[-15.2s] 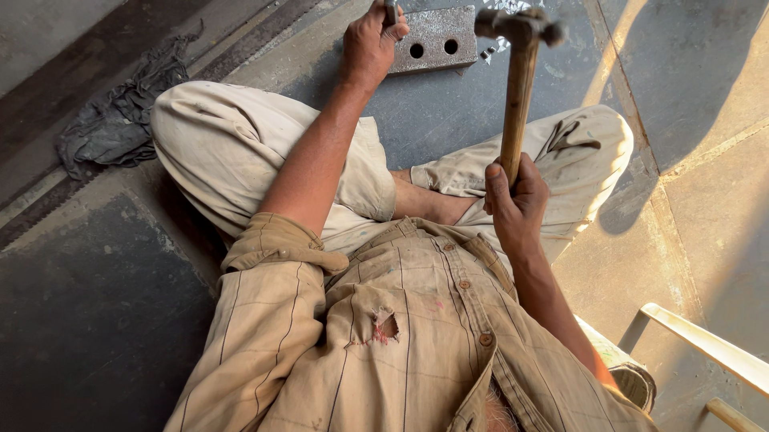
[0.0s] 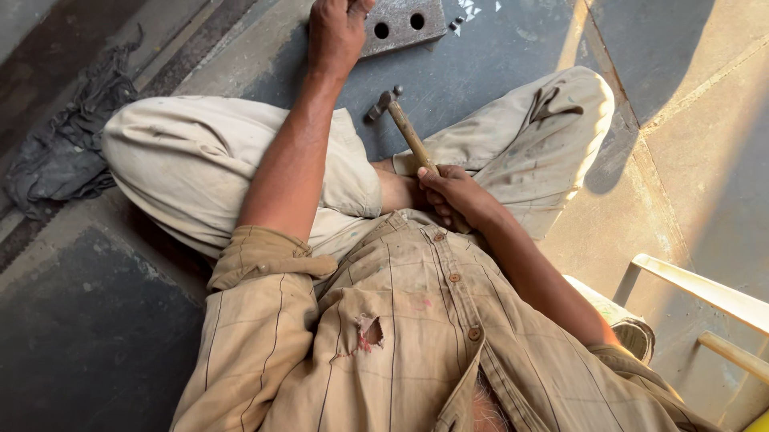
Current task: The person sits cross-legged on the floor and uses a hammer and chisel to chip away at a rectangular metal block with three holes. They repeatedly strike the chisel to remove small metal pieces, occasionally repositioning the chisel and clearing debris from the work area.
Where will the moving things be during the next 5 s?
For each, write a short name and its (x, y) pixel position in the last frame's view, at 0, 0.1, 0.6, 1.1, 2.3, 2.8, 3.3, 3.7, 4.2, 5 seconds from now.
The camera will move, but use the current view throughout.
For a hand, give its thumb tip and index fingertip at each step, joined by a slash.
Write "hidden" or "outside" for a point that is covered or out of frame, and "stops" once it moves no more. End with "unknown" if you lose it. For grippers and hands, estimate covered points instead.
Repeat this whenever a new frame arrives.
ball-peen hammer with wooden handle: (411, 139) (414, 136) (412, 132) (410, 127) (401, 125) (417, 130) (416, 127) (445, 83) (529, 23) (463, 82)
left hand: outside outside outside outside outside outside (362, 1)/(355, 0) outside outside outside
right hand: (420, 169)/(430, 189) (421, 162)/(425, 183) (420, 152)/(419, 177) (415, 148)/(414, 172) (403, 141)/(398, 171) (426, 147)/(422, 174) (426, 148)/(424, 175) (442, 141)/(439, 157) (496, 120)/(486, 123) (461, 137)/(466, 155)

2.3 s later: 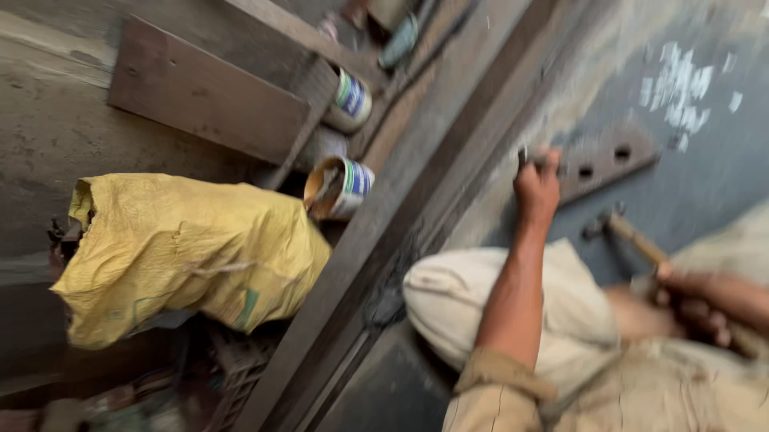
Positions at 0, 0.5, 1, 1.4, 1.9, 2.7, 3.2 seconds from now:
ball-peen hammer with wooden handle: (649, 250) (662, 255) (658, 252) (681, 200) (740, 131) (700, 197) (697, 160)
steel chisel: (531, 160) (539, 155) (548, 150) (554, 146) (574, 139) (546, 142) (554, 142)
left hand: (555, 145)/(553, 148) (548, 153)/(539, 159) (569, 156)/(563, 156) (576, 148)/(568, 146) (589, 143)/(578, 139) (568, 142)/(563, 139) (579, 146)/(569, 145)
right hand: (656, 267)/(660, 303) (683, 273)/(687, 307) (682, 274)/(691, 307) (700, 265)/(707, 283) (741, 237)/(734, 241) (722, 257)/(747, 278) (720, 238)/(740, 252)

